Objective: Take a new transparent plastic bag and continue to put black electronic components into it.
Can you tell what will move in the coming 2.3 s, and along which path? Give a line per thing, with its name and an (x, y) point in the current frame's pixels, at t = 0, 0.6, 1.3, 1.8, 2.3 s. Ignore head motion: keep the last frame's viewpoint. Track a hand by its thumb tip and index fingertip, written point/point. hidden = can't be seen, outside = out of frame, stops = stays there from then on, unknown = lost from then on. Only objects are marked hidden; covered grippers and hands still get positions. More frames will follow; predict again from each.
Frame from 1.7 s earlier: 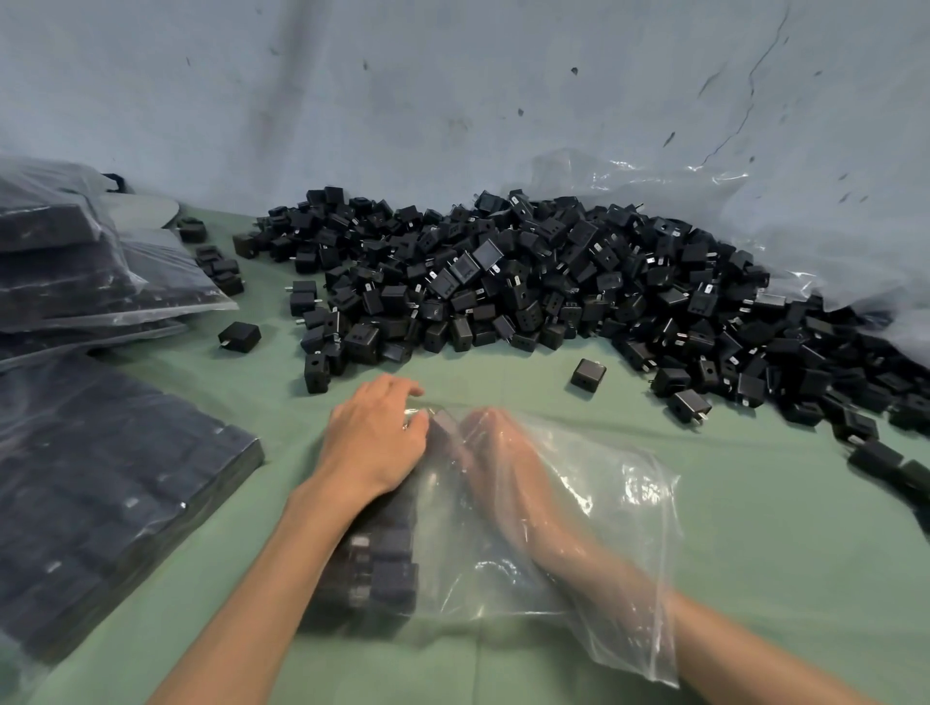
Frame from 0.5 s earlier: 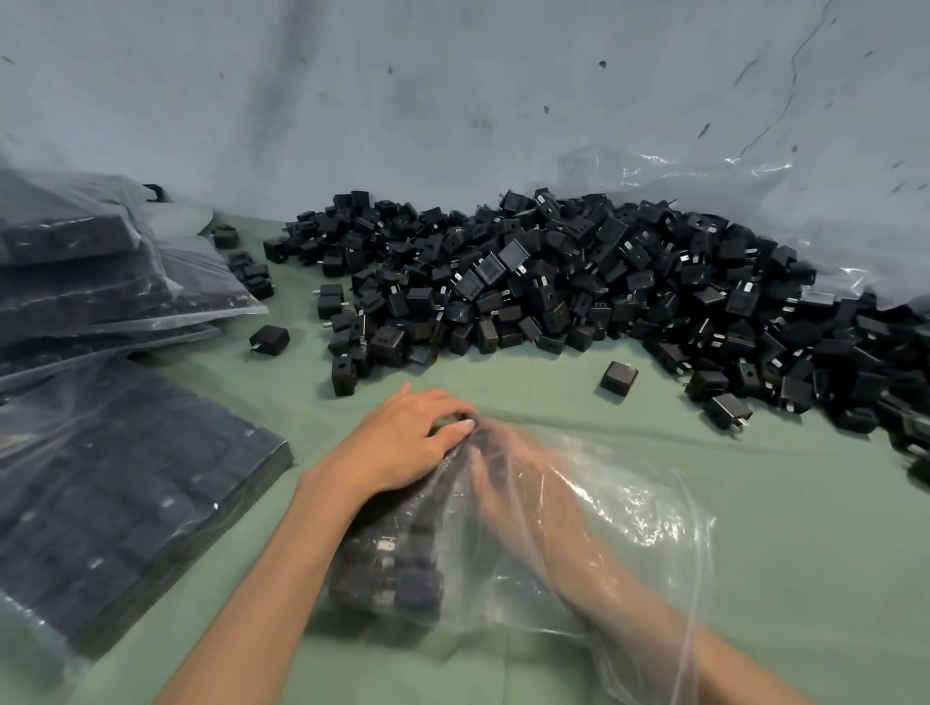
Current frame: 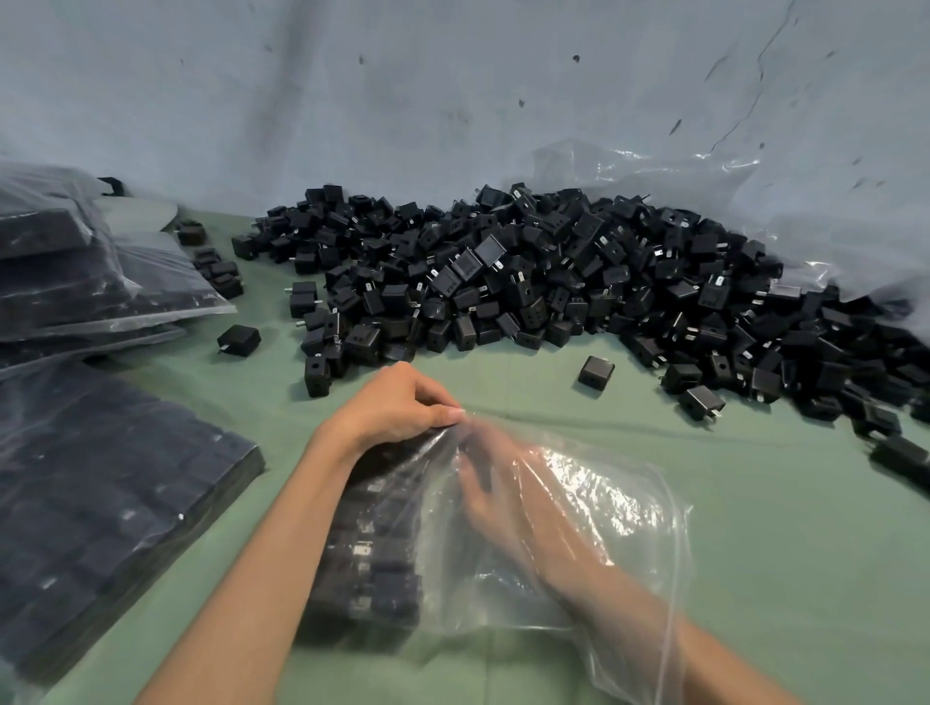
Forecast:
left hand: (465, 413)/(470, 416) (424, 396)/(432, 389) (448, 405)/(449, 419) stops

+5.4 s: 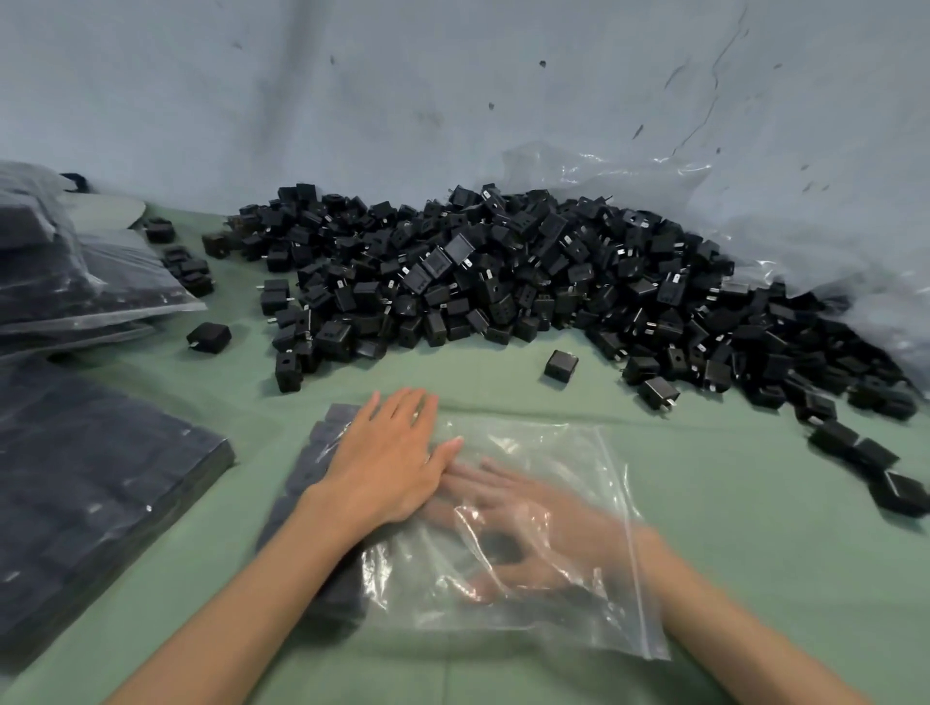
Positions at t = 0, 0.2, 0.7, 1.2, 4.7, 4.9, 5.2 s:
transparent zip bag: (472, 531) (471, 514) (472, 517) (434, 510) (437, 503) (482, 534) (474, 532)
black plug adapter: (561, 366) (561, 366) (617, 398) (604, 449) hidden (402, 590) (442, 578)
left hand: (455, 431)/(432, 382) (456, 433)/(436, 388) (459, 434)/(438, 393) (460, 430)/(440, 399) (656, 572)/(608, 564) (453, 386)/(446, 383) (443, 422)/(436, 401)
right hand: (452, 587)/(412, 490) (579, 427)/(555, 425) (589, 393)/(590, 409) (588, 436)/(562, 429) unknown

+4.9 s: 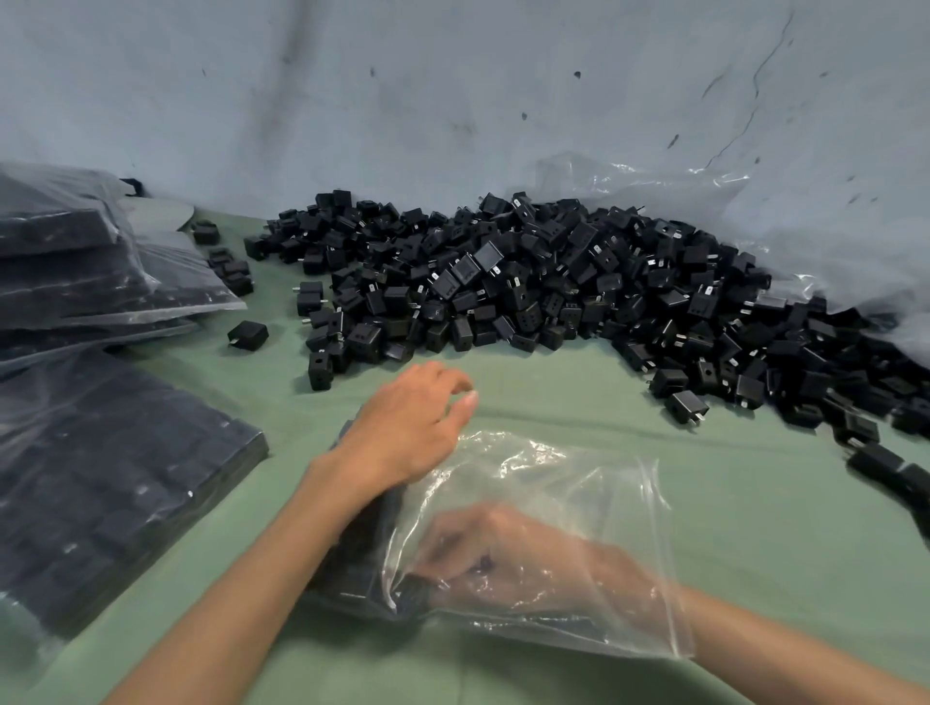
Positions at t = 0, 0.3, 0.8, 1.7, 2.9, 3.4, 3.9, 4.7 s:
black plug adapter: (421, 589) (461, 578) (454, 582) (417, 565) hidden hidden (401, 596) (401, 596)
black plug adapter: (686, 407) (686, 407) (686, 407) (686, 407) (686, 407) (686, 407) (686, 407) (608, 590)
left hand: (478, 391)/(471, 388) (467, 426)/(460, 405) (466, 415)/(458, 412) (469, 414)/(458, 414) unknown
right hand: (445, 433)/(404, 443) (443, 579)/(405, 545) (431, 606)/(397, 543) (428, 572)/(434, 548) unknown

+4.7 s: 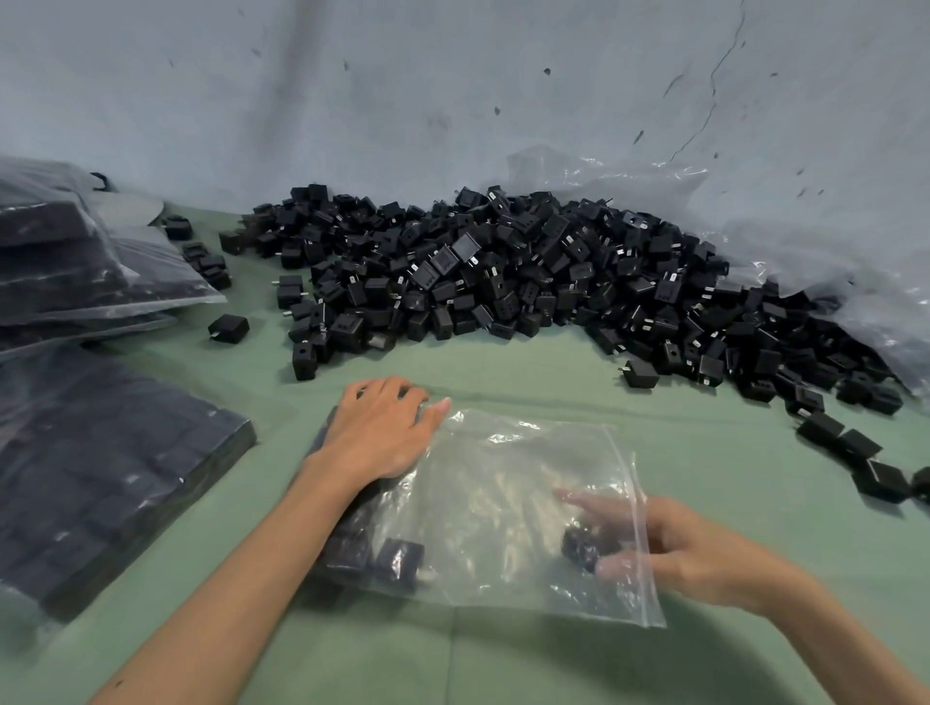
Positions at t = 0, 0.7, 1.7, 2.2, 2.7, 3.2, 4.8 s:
black plug adapter: (584, 547) (406, 527) (394, 530) stops
black plug adapter: (639, 375) (639, 375) (634, 377) (659, 540) (679, 593) (562, 501) (400, 502)
right hand: (589, 564)/(552, 494) (401, 504)/(397, 518) (625, 395)/(606, 373) (647, 506)/(631, 524) (649, 631)/(626, 588) (540, 510)/(512, 503) (584, 494)/(556, 499)

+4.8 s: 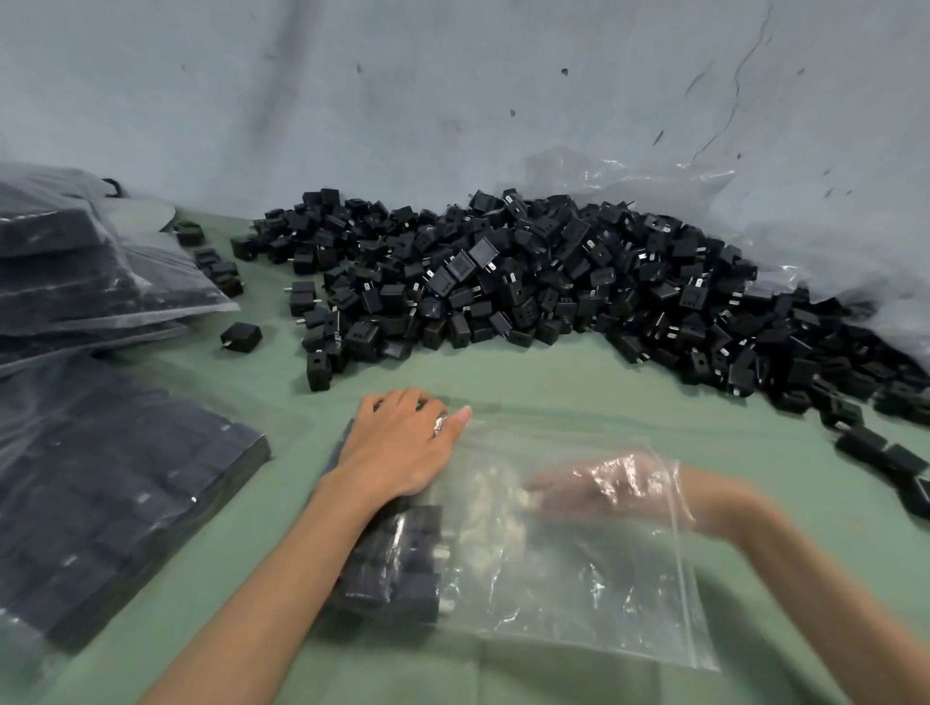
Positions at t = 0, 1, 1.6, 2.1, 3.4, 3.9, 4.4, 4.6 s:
black plug adapter: (628, 346) (664, 413) (466, 478) (426, 498) stops
black plug adapter: hidden (621, 338) (621, 338) (621, 338) hidden (451, 470) hidden hidden
right hand: (616, 515)/(586, 520) (651, 414)/(635, 425) (445, 482)/(430, 478) (522, 514)/(486, 481) unknown

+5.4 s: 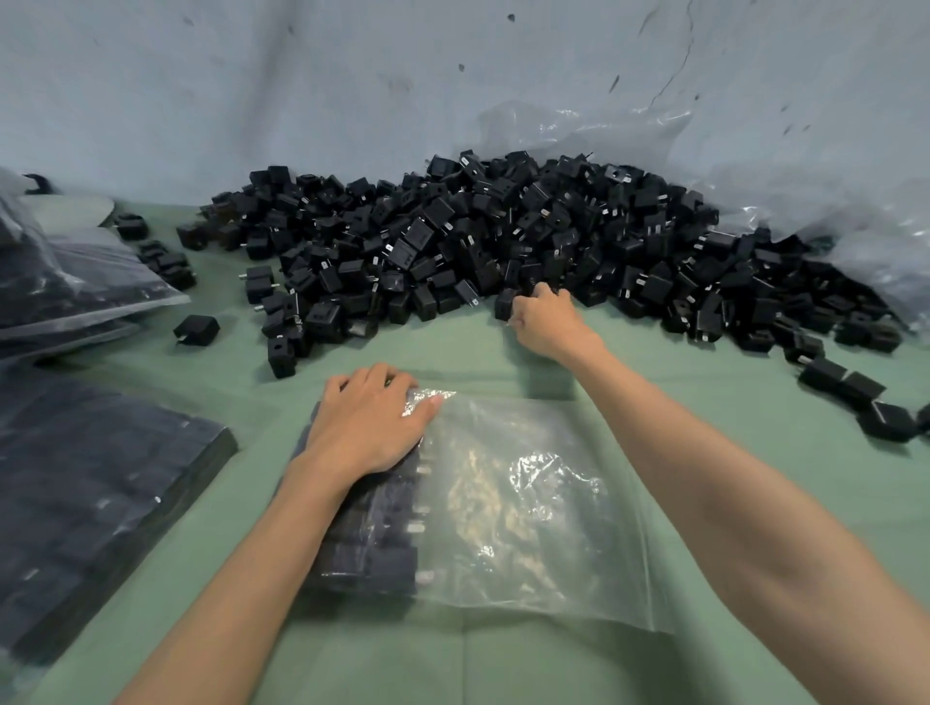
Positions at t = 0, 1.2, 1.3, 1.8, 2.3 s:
black plug adapter: (532, 302) (439, 429) (438, 425) hidden hidden
right hand: (515, 316)/(522, 316) (442, 424)/(426, 413) (434, 427)/(417, 411) (559, 462)/(512, 461) (509, 319)/(504, 288)

